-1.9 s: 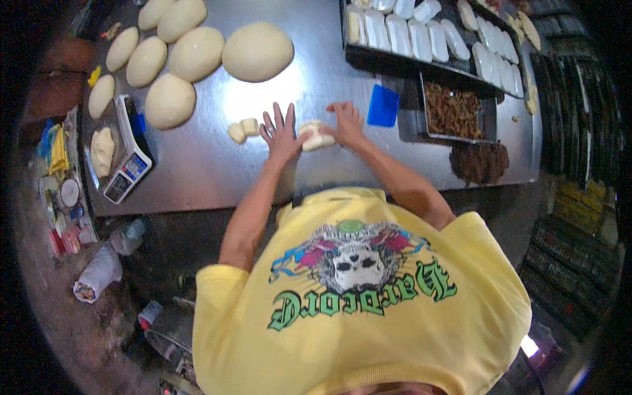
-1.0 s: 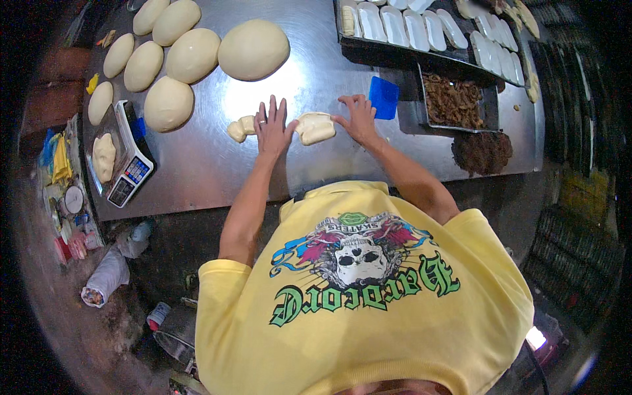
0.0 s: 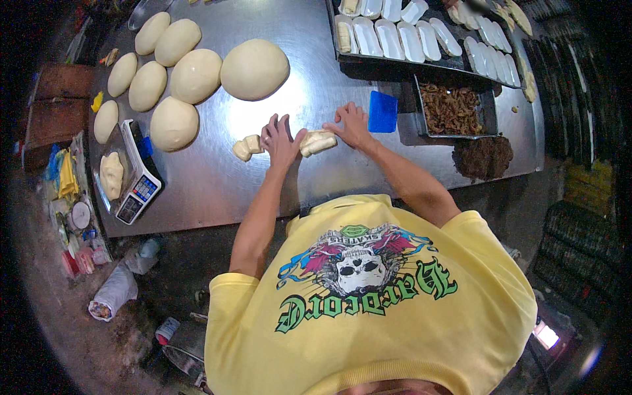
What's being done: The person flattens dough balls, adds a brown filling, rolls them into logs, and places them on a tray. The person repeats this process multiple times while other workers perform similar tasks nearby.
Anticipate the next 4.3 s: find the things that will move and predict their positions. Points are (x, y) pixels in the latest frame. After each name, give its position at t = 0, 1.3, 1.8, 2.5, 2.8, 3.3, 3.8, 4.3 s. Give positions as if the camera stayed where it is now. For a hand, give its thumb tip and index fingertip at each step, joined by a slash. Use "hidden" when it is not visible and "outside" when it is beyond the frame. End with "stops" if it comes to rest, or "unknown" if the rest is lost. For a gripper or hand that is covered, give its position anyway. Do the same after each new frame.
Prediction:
rolled dough log: (318, 142) (314, 138) (313, 138) (305, 140) (307, 140) (313, 134) (312, 132) (313, 125)
left hand: (307, 135)/(287, 115) (306, 135)/(297, 131) (315, 143)/(309, 135) (305, 145)/(294, 135) (306, 143)/(303, 139) (305, 130)/(303, 129) (307, 122)/(296, 119) (314, 113)/(300, 113)
right hand: (324, 131)/(336, 119) (314, 130)/(323, 124) (319, 142)/(318, 137) (314, 137)/(311, 132) (314, 139)/(312, 136) (313, 127)/(315, 124) (314, 121)/(322, 115) (350, 101)/(359, 93)

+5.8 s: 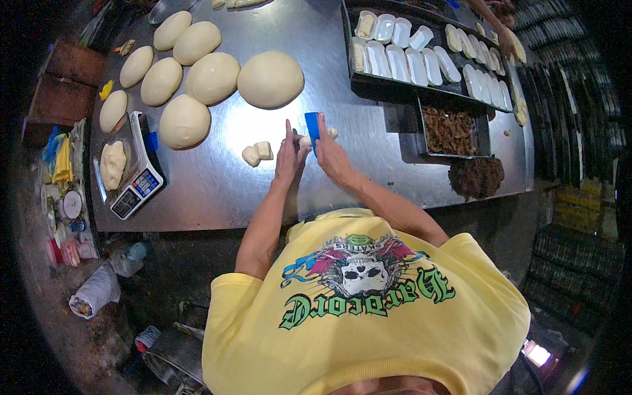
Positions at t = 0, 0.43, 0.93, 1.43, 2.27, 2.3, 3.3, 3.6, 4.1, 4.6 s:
rolled dough log: (308, 141) (313, 142) (312, 142) (316, 140) (351, 192) (357, 192) (403, 139) (396, 41) (369, 58) (369, 58)
blue plastic dough scraper: (313, 128) (323, 129) (322, 129) (366, 119) stops
left hand: (306, 150)/(285, 122) (309, 152)/(289, 124) (308, 151)/(291, 129) (297, 166)/(284, 149) (290, 171)/(289, 163) (288, 172)/(286, 164) (319, 162)/(309, 151) (321, 162)/(310, 150) (326, 162)/(314, 148) (267, 158)/(255, 146)
right hand: (316, 145)/(323, 116) (328, 140)/(333, 112) (330, 143)/(336, 113) (369, 118)/(383, 108) (345, 200)/(344, 189) (353, 200)/(352, 189) (407, 141)/(399, 127) (387, 48)/(400, 39) (360, 149)/(361, 132) (360, 145)/(362, 142)

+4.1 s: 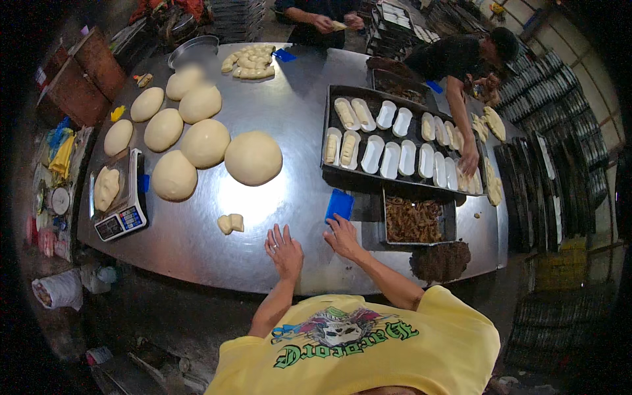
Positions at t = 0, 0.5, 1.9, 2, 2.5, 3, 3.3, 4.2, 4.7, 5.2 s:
larger dough piece: (236, 222) (235, 222) (380, 254) (386, 245) (423, 239) (470, 377) (439, 291) (349, 261) (338, 252) (311, 233)
small dough piece: (224, 224) hidden (364, 261) (357, 256) (263, 201) stops
left hand: (294, 241)/(285, 226) (243, 226)/(234, 212) (364, 256)/(357, 250) (353, 251)/(347, 245) (288, 195)/(275, 185) (361, 245)/(361, 242) (377, 239)/(377, 236) (327, 260)/(336, 250) (304, 243)/(324, 230) (255, 245)/(261, 240)
right hand: (328, 233)/(331, 218) (330, 230)/(332, 227) (372, 252)/(368, 249) (377, 244)/(375, 240) (424, 242)/(427, 235) (469, 376)/(463, 387) (441, 299)/(443, 294) (355, 266)/(350, 254) (355, 249)/(353, 243) (322, 263)/(323, 257)

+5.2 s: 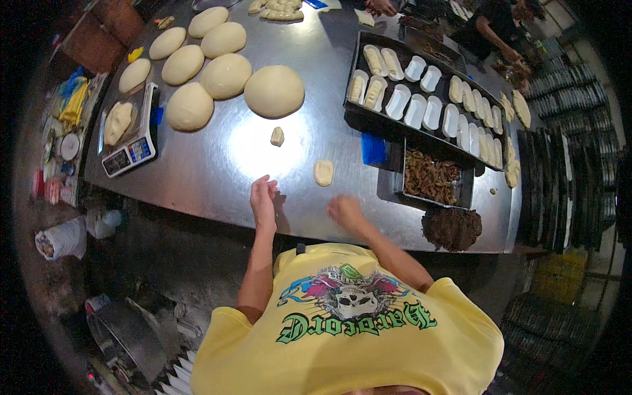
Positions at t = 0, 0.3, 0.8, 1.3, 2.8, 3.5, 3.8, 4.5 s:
left hand: (263, 180)/(269, 176) (328, 187)/(324, 166) (320, 195)/(316, 173) (313, 182)/(309, 161) (372, 185)/(373, 180) (368, 189)/(369, 184) (362, 197)/(363, 192) (302, 215)/(304, 210)
right hand: (331, 205)/(333, 200) (335, 189)/(335, 187) (319, 180)/(321, 162) (336, 183)/(339, 169) (411, 161)/(415, 152) (424, 165)/(423, 161) (415, 164)/(416, 157) (414, 156)/(415, 151)

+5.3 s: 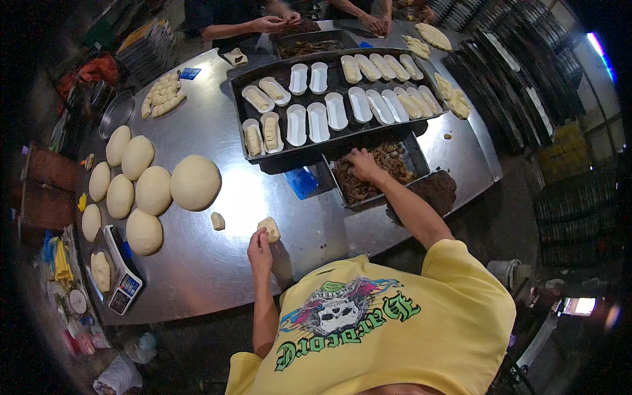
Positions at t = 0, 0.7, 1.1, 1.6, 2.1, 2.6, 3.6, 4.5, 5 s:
portion of brown filling: hidden hidden hidden hidden hidden (363, 168) (297, 224) (271, 230) (272, 231)
left hand: (263, 235)/(264, 229) (276, 246)/(277, 240) (276, 256)/(276, 250) (277, 268)/(277, 262) (276, 257)/(275, 251) (282, 250)/(282, 243) (276, 250)/(272, 237) (270, 237)/(264, 224) (274, 236)/(269, 228)
right hand: (352, 168)/(347, 159) (361, 180)/(358, 165) (368, 159)/(364, 149) (335, 185)/(325, 173) (338, 179)/(336, 169) (360, 156)/(356, 156) (292, 210)/(289, 211) (278, 230)/(276, 223) (280, 229)/(280, 225)

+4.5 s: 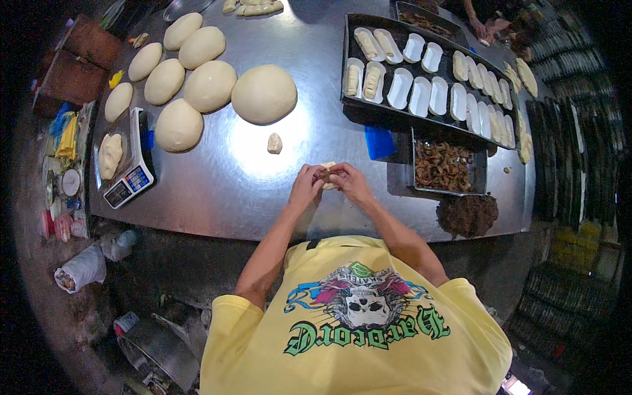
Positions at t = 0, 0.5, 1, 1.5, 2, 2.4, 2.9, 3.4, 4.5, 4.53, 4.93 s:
left hand: (321, 182)/(322, 166) (328, 182)/(326, 172) (326, 183)/(325, 172) (325, 186)/(323, 171) (326, 184)/(325, 174) (326, 181)/(325, 175) (314, 167)/(315, 157) (321, 164)/(315, 156) (313, 164)/(304, 143) (312, 167)/(303, 146) (290, 160)/(289, 150)
right hand: (332, 177)/(332, 170) (334, 177)/(335, 174) (351, 172)/(348, 168) (333, 181)/(334, 168) (333, 180)/(333, 174) (335, 179)/(335, 176) (343, 161)/(344, 160) (335, 162)/(344, 158) (338, 160)/(348, 149) (337, 164)/(346, 152) (388, 177)/(388, 173)

